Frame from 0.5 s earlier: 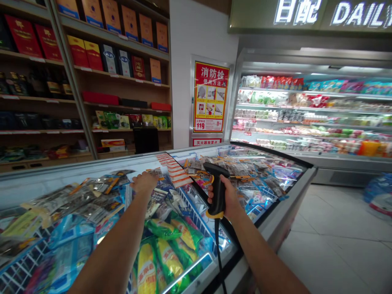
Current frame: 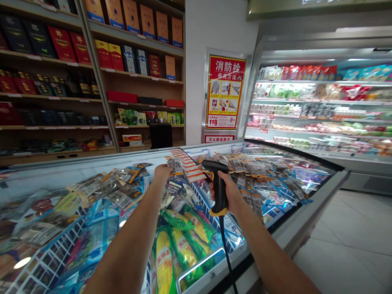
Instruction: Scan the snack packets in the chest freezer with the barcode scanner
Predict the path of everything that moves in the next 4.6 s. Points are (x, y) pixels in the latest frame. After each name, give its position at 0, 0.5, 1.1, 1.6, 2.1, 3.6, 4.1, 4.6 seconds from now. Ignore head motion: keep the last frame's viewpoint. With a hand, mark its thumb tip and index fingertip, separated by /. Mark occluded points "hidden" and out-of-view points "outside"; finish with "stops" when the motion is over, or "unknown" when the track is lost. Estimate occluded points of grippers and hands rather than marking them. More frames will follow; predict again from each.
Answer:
black and yellow barcode scanner: (219, 186) (215, 191) (244, 186) (281, 186) (280, 186) (237, 182) (242, 186) (247, 189)
orange-edged snack packet: (175, 166) (180, 160) (191, 158) (224, 153) hidden hidden hidden hidden
left hand: (172, 168)/(171, 164) (180, 165)/(176, 160) (194, 163)/(191, 157) (226, 154)/(226, 149) (234, 174)/(239, 172) (148, 159)/(141, 156) (167, 170)/(163, 165) (173, 172)/(167, 167)
right hand: (217, 172)/(213, 179) (212, 176)/(209, 184) (244, 171)/(239, 177) (282, 171)/(276, 177) (284, 173)/(276, 177) (236, 172)/(230, 172) unknown

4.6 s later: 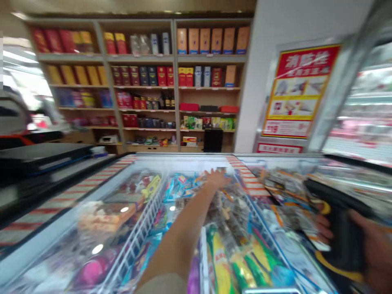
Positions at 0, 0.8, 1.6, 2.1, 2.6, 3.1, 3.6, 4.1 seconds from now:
black and yellow barcode scanner: (343, 229) outside (375, 245) (387, 253) (378, 252) (366, 249) (385, 255) outside
blue-edged snack packet: hidden hidden hidden (268, 188) (279, 190) (287, 194) (288, 194) (311, 201)
left hand: (233, 178)/(226, 171) (357, 242)/(330, 209) unknown
right hand: (345, 216)/(333, 211) outside (378, 224)/(366, 230) outside/(373, 234) (380, 223)/(360, 229) (369, 222)/(349, 227) (389, 226)/(366, 231) outside

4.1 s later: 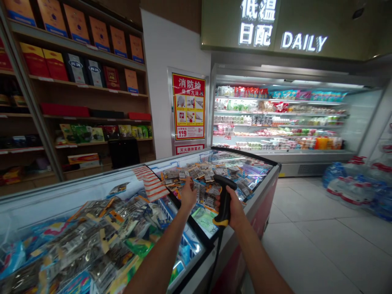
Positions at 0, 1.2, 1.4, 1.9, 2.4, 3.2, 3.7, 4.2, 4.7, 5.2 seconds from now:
black and yellow barcode scanner: (224, 199) (202, 206) (203, 206) (200, 201) (198, 207) (208, 204) (220, 201) (208, 203) (184, 201) (189, 203)
orange-edged snack packet: hidden hidden (155, 214) (162, 180) (169, 177) (175, 180) (194, 188) hidden hidden hidden
clear dark snack packet: hidden hidden hidden hidden hidden hidden hidden hidden (137, 216) (150, 218)
left hand: (195, 189)/(192, 176) (157, 211)/(159, 204) (153, 205)/(158, 197) (163, 186)/(160, 183) (167, 182)/(166, 176) (175, 183)/(170, 173) (190, 192)/(192, 180) (176, 193)/(180, 181) (131, 225)/(145, 212) (138, 219)/(141, 216)
right hand: (225, 186)/(221, 192) (203, 192)/(199, 198) (204, 191)/(200, 198) (201, 186)/(196, 193) (200, 192)/(193, 199) (212, 190)/(205, 194) (222, 189)/(217, 193) (210, 190)/(204, 194) (186, 187)/(181, 196) (190, 189)/(185, 195)

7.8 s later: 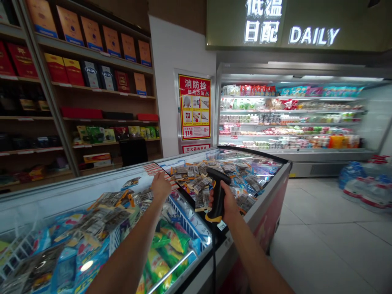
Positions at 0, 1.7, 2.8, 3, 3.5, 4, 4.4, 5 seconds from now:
black and yellow barcode scanner: (217, 194) (208, 193) (212, 190) (203, 194) (193, 195) (194, 195) (198, 194) (202, 196)
orange-edged snack packet: hidden hidden hidden hidden hidden (135, 196) (148, 177) (163, 171)
left hand: (167, 180)/(167, 172) (167, 171)/(168, 174) (165, 181)/(167, 174) (142, 188)/(144, 181) (135, 194)/(132, 194) (142, 192)/(128, 192) (151, 185)/(145, 171) (165, 180)/(161, 164)
right hand: (220, 180)/(214, 185) (210, 180)/(205, 185) (214, 178)/(209, 184) (205, 179)/(200, 186) (194, 182)/(188, 188) (194, 181)/(189, 188) (199, 180)/(194, 187) (202, 181)/(197, 190)

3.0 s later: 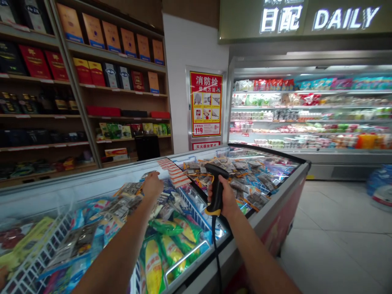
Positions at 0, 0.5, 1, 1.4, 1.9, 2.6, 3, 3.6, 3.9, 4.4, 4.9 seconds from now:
black and yellow barcode scanner: (216, 188) (206, 189) (207, 189) (212, 188) (215, 190) (242, 184) (251, 185) (224, 187) (211, 190) (201, 193) (204, 194)
orange-edged snack packet: hidden hidden (151, 187) (164, 170) (177, 166) (212, 162) (221, 165) hidden hidden hidden hidden
blue-edged snack packet: hidden hidden hidden hidden hidden hidden hidden hidden hidden (159, 182) (170, 169)
left hand: (158, 180)/(160, 173) (151, 185)/(149, 185) (158, 184)/(146, 183) (166, 178)/(161, 165) (179, 173)/(175, 159) (215, 168)/(210, 154) (219, 172)/(220, 160) (176, 178)/(174, 169) (166, 183)/(156, 178) (162, 190)/(159, 181) (169, 179)/(166, 169)
right hand: (218, 174)/(213, 180) (207, 176)/(202, 182) (208, 176)/(203, 182) (213, 174)/(207, 181) (215, 176)/(210, 184) (244, 172)/(238, 177) (253, 175)/(248, 180) (225, 174)/(221, 180) (211, 176)/(207, 183) (201, 179)/(197, 186) (204, 178)/(199, 186)

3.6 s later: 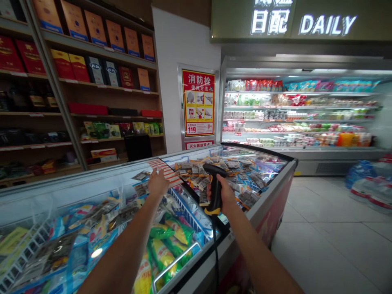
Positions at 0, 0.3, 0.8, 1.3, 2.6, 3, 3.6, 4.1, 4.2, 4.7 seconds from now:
black and yellow barcode scanner: (215, 188) (202, 191) (192, 195) (195, 196) (236, 186) (223, 186) (212, 188) (214, 189) stops
blue-edged snack packet: hidden hidden (149, 184) (160, 170) (202, 166) hidden hidden hidden hidden hidden
blue-edged snack packet: (141, 176) (141, 176) (141, 176) (141, 176) (141, 176) (141, 176) (144, 176) (142, 182) (143, 181) (153, 181)
left hand: (167, 179)/(164, 170) (157, 185)/(146, 180) (152, 192)/(149, 183) (160, 180)/(157, 171) (207, 169)/(203, 162) (167, 173)/(163, 170) (159, 178)/(157, 176) (148, 182)/(138, 182) (149, 184)/(141, 182) (149, 183)/(145, 182)
right hand: (216, 174)/(212, 180) (202, 177)/(198, 185) (192, 180)/(187, 188) (195, 179)/(189, 187) (238, 174)/(233, 179) (224, 173)/(219, 179) (213, 174)/(209, 180) (215, 175)/(211, 181) stops

